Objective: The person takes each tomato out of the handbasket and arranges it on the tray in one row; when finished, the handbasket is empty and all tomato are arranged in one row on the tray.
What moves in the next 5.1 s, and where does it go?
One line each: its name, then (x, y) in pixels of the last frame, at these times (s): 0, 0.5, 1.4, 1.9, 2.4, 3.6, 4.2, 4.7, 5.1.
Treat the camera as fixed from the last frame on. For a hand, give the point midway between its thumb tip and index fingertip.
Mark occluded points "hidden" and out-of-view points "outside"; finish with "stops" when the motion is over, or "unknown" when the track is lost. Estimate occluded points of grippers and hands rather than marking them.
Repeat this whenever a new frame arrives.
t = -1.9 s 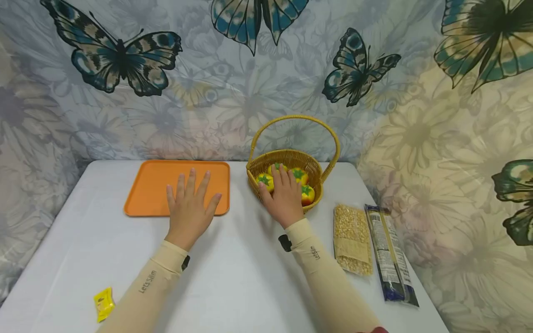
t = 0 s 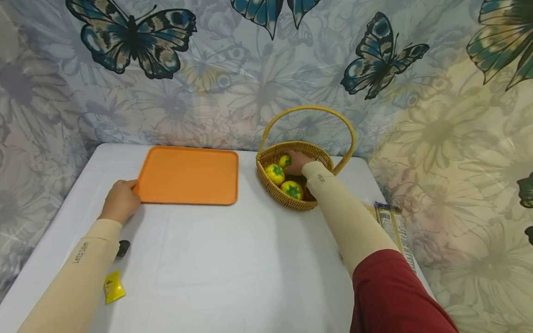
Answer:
yellow-red tomato with green top: (286, 162) (286, 166) (282, 152) (228, 156) (221, 169) (223, 170) stops
right hand: (292, 161) (291, 166) (285, 151) (232, 156) (224, 168) (224, 165) (249, 147) (280, 155) (281, 165)

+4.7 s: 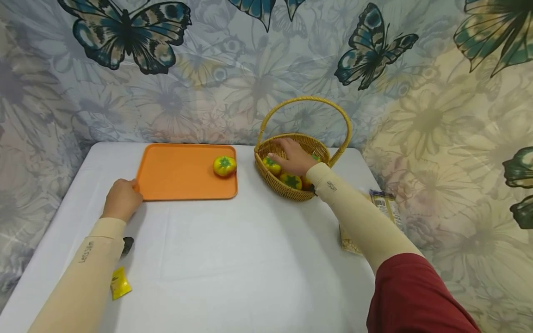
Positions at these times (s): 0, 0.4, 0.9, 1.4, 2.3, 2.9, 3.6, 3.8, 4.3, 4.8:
yellow-red tomato with green top: (272, 166) (272, 166) (271, 165) (271, 156) (214, 148) (197, 161) stops
right hand: (277, 148) (278, 158) (276, 162) (277, 152) (218, 144) (200, 157) (203, 158) (203, 154) (270, 137) (303, 175)

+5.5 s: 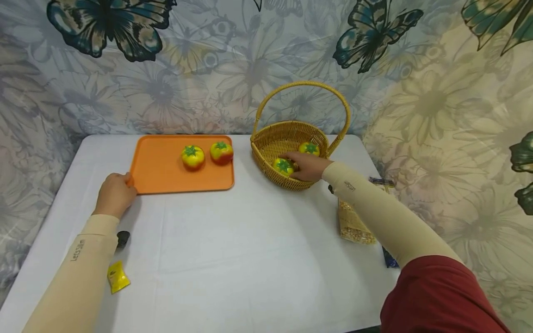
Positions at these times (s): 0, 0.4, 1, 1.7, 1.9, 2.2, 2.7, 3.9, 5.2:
yellow-red tomato with green top: (283, 167) (270, 149) (172, 141) (165, 156) (169, 154) stops
yellow-red tomato with green top: (309, 151) (309, 151) (309, 151) (309, 151) (309, 151) (309, 151) (309, 151) (305, 150) (176, 133)
right hand: (291, 166) (277, 149) (177, 138) (170, 155) (175, 153) (178, 151) (175, 146) (310, 143) (180, 135)

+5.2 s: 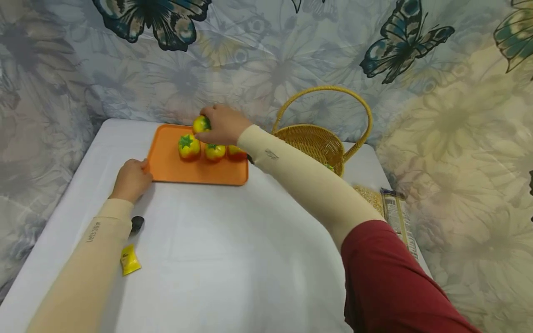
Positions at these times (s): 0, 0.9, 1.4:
yellow-red tomato with green top: (202, 126) (155, 144) (156, 144)
right hand: (206, 128) (158, 142) (157, 139)

